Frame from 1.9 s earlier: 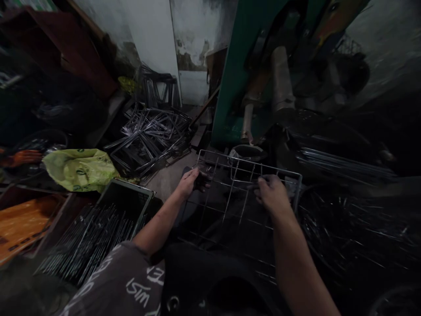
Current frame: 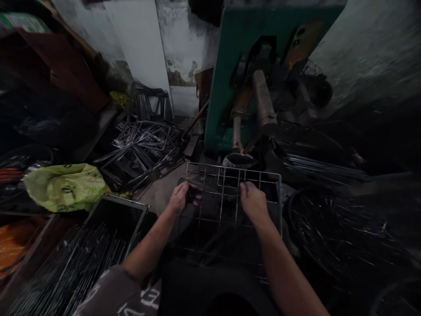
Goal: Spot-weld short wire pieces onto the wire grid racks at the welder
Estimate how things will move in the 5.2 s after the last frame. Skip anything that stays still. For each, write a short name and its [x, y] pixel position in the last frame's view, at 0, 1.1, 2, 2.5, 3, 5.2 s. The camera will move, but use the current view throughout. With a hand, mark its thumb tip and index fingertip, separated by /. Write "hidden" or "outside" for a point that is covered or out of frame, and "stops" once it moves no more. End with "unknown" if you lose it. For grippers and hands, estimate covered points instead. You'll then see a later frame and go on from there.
wire grid rack: [229, 211] [232, 199] [237, 201] [244, 205] [254, 204] [254, 210]
short wide U-shaped wire: [230, 180] [231, 165] [234, 165] [244, 169] [255, 166] [265, 174]
left hand: [189, 183]/[194, 188] [193, 167]/[198, 174] [196, 168]/[202, 175] [204, 170]/[208, 178] [214, 165]/[219, 173] [209, 170]/[216, 181]
right hand: [242, 185]/[241, 189] [242, 169]/[243, 172] [245, 169]/[246, 171] [232, 175]/[255, 177] [243, 171]/[266, 177] unknown

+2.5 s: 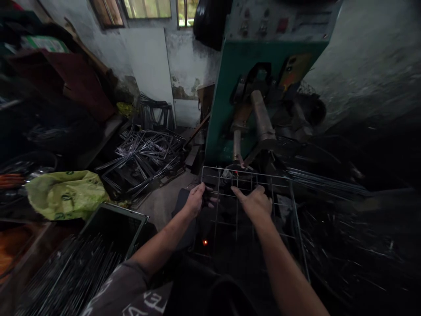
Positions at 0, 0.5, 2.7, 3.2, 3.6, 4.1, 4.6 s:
wire grid rack: [245, 218] [255, 217] [255, 223] [240, 220] [236, 216] stops
short wide U-shaped wire: [244, 182] [255, 178] [265, 186] [243, 180] [233, 179] stops
left hand: [205, 181]/[209, 189] [215, 176]/[220, 185] [210, 181]/[217, 192] [200, 186]/[209, 195] [196, 187]/[207, 195] stops
right hand: [233, 187]/[255, 189] [243, 184]/[267, 189] unknown

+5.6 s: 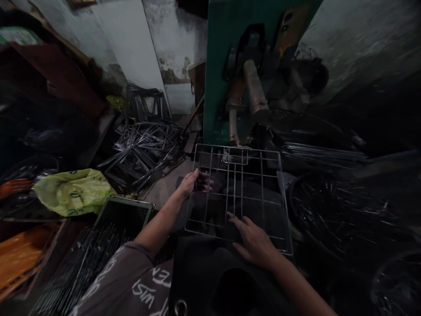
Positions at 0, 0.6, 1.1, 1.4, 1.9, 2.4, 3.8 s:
wire grid rack: [237, 193] [241, 183] [243, 186] [242, 181] [243, 173] [243, 171] [228, 126]
short wide U-shaped wire: [236, 157] [237, 147] [241, 148] [240, 142] [239, 139] [240, 139] [220, 101]
long narrow bent wire: [237, 190] [241, 177] [244, 180] [243, 174] [243, 168] [244, 167] [229, 122]
left hand: [198, 168]/[208, 175] [199, 160]/[209, 167] [202, 159]/[212, 167] [202, 156]/[212, 163] [203, 152]/[213, 159] [203, 151]/[214, 158] [194, 118]/[204, 120]
right hand: [240, 241]/[228, 220] [241, 228]/[231, 207] [244, 231]/[233, 209] [243, 226]/[232, 205] [244, 217]/[233, 196] [244, 216]/[233, 195] [243, 150]/[246, 147]

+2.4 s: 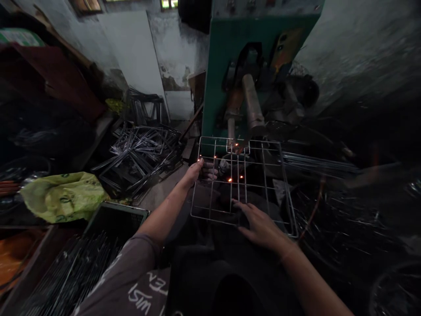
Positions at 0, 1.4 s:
wire grid rack: [241, 180] [226, 135]
short wide U-shaped wire: [238, 147] [219, 110]
long narrow bent wire: [242, 176] [228, 131]
left hand: [202, 158]/[212, 165] [193, 125]/[203, 127]
right hand: [242, 225]/[231, 204] [241, 158]/[244, 155]

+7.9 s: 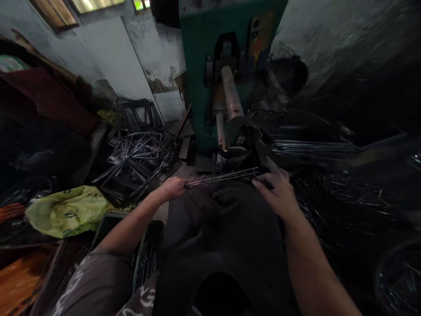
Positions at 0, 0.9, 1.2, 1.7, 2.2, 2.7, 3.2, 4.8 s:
wire grid rack: [220, 176] [215, 171] [217, 170] [213, 166] stops
short wire pin: [250, 179] [227, 180] [225, 169] [222, 163] [221, 157] [221, 154] [224, 153] hidden
left hand: [189, 187]/[185, 187] [187, 181]/[179, 185] [189, 181]/[180, 185] [188, 178]/[181, 182] [190, 173]/[183, 177] [191, 172]/[185, 176] stops
right hand: [252, 182]/[253, 182] [233, 179]/[236, 183] [224, 168]/[228, 169] [223, 163]/[227, 166] [222, 157]/[226, 159] [221, 154]/[225, 155] [224, 154]/[228, 154] outside

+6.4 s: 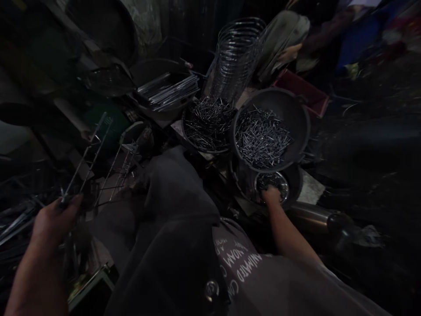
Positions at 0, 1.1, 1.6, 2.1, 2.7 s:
short wire pin: hidden hidden hidden [197, 161] [251, 169]

